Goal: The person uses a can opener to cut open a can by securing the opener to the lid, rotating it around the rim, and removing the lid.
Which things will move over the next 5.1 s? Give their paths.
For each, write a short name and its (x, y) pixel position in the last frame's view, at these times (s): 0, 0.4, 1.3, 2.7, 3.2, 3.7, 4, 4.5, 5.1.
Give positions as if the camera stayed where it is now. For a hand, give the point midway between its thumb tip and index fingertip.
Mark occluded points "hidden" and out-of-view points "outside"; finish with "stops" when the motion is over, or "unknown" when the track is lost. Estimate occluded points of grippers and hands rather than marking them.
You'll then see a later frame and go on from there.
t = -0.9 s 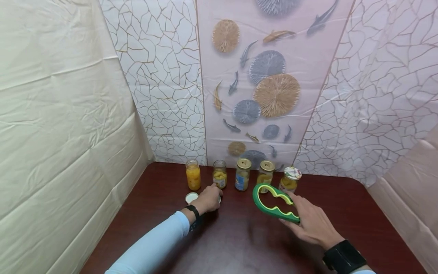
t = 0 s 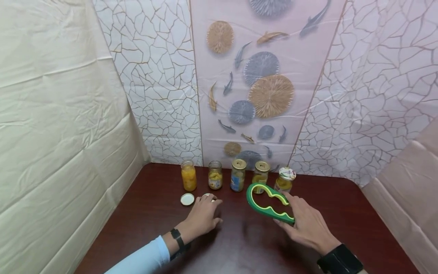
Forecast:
green jar opener: (270, 203) (270, 202) (268, 198) (267, 195) (255, 196) (242, 196) (242, 197) (243, 201) (244, 205)
glass jar with blue label: (237, 178) (237, 178) (238, 176) (229, 200) (232, 204) (236, 211) (236, 213) (237, 216) (236, 220)
gold jar lid with white inside: (239, 164) (239, 164) (239, 164) (230, 189) (236, 192) (247, 196) (247, 198) (249, 202) (249, 207)
left hand: (227, 209) (227, 213) (241, 177) (239, 199) (243, 203) (251, 206) (251, 208) (250, 210) (250, 214)
right hand: (280, 204) (282, 204) (281, 199) (279, 196) (268, 196) (258, 195) (257, 197) (257, 200) (264, 206)

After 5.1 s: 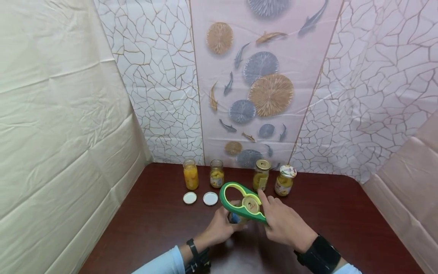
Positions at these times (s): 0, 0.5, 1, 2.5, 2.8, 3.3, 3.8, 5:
green jar opener: (245, 202) (243, 209) (245, 210) (267, 207) (272, 211) (273, 212) (270, 214) (268, 212)
glass jar with blue label: (237, 218) (240, 225) (241, 229) (233, 205) (235, 194) (240, 180) (241, 172) (240, 175)
gold jar lid with white inside: (250, 204) (249, 210) (251, 211) (271, 208) (277, 213) (278, 213) (276, 216) (273, 214)
left hand: (251, 212) (250, 221) (251, 224) (243, 207) (244, 194) (247, 180) (247, 172) (244, 178)
right hand: (265, 203) (264, 209) (264, 212) (285, 210) (291, 213) (291, 214) (288, 215) (286, 215)

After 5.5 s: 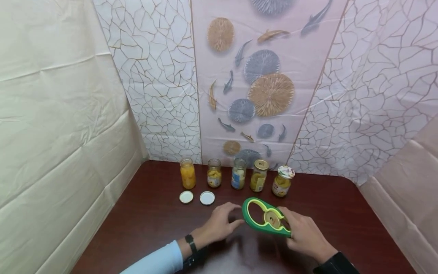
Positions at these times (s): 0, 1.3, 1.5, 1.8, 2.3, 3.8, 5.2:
green jar opener: (266, 217) (255, 223) (256, 223) (256, 225) (264, 217) (272, 209) (273, 210)
gold jar lid with white inside: (272, 219) (261, 225) (261, 226) (262, 228) (253, 220) (238, 205) (239, 200)
left hand: (248, 212) (267, 218) (266, 216) (267, 219) (260, 219) (245, 205) (247, 200)
right hand: (285, 220) (273, 224) (273, 224) (273, 225) (280, 218) (287, 212) (289, 214)

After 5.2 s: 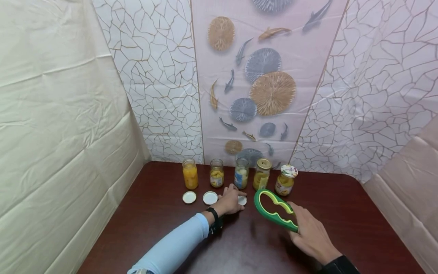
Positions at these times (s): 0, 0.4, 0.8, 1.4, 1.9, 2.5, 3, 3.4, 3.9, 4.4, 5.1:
green jar opener: (276, 209) (276, 210) (277, 210) (282, 209) (280, 206) (279, 201) (281, 203) (282, 204) (283, 203) (285, 201) (264, 197)
glass jar with yellow label: (261, 177) (261, 177) (261, 177) (261, 177) (261, 177) (261, 177) (261, 177) (263, 176) (263, 182) (255, 200) (259, 211)
gold jar lid with white inside: (264, 164) (264, 164) (264, 164) (264, 164) (264, 164) (264, 164) (264, 164) (265, 164) (267, 172) (258, 188) (268, 198)
left hand: (250, 200) (250, 200) (249, 200) (245, 207) (246, 213) (252, 200) (263, 181) (267, 177) (271, 186) (264, 202) (267, 209)
right hand: (292, 214) (292, 214) (295, 216) (298, 213) (296, 210) (294, 205) (295, 207) (296, 207) (299, 205) (299, 202) (284, 200)

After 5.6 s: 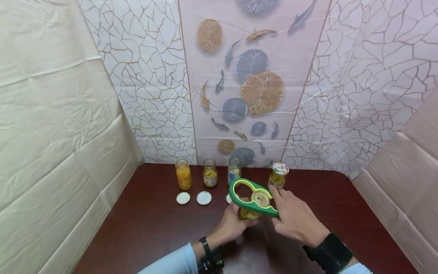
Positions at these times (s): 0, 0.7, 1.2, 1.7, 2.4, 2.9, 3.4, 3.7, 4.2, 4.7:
green jar opener: (254, 198) (253, 199) (254, 201) (275, 198) (284, 203) (286, 205) (282, 207) (285, 204) (282, 205) (280, 205)
glass jar with yellow label: (250, 211) (248, 220) (251, 223) (243, 218) (248, 201) (258, 185) (258, 176) stops
gold jar lid with white inside: (260, 199) (259, 201) (260, 202) (280, 201) (289, 206) (291, 209) (287, 210) (290, 207) (288, 207) (285, 207)
left hand: (258, 207) (255, 217) (257, 218) (249, 219) (256, 201) (263, 187) (262, 177) (261, 176) (260, 176) (259, 180)
right hand: (276, 199) (274, 203) (274, 204) (292, 205) (301, 212) (302, 215) (299, 216) (302, 213) (299, 214) (297, 214)

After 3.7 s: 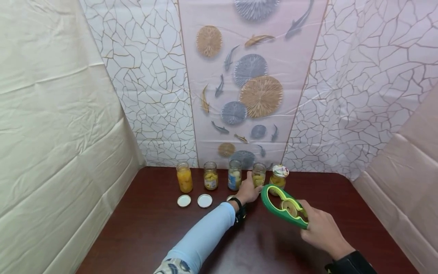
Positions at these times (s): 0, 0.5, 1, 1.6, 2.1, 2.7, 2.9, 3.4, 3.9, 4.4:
green jar opener: (285, 206) (282, 207) (281, 207) (278, 208) (270, 208) (256, 216) (256, 216) (263, 208) (281, 201) (283, 204)
gold jar lid with white inside: (289, 208) (287, 209) (285, 209) (283, 211) (274, 210) (262, 218) (262, 218) (253, 221) (232, 212) (251, 217)
left hand: (261, 178) (261, 178) (259, 182) (257, 209) (253, 213) (267, 210) (268, 211) (260, 208) (238, 205) (262, 215)
right hand: (302, 215) (299, 216) (297, 215) (296, 216) (287, 215) (272, 217) (272, 217) (279, 211) (295, 208) (297, 210)

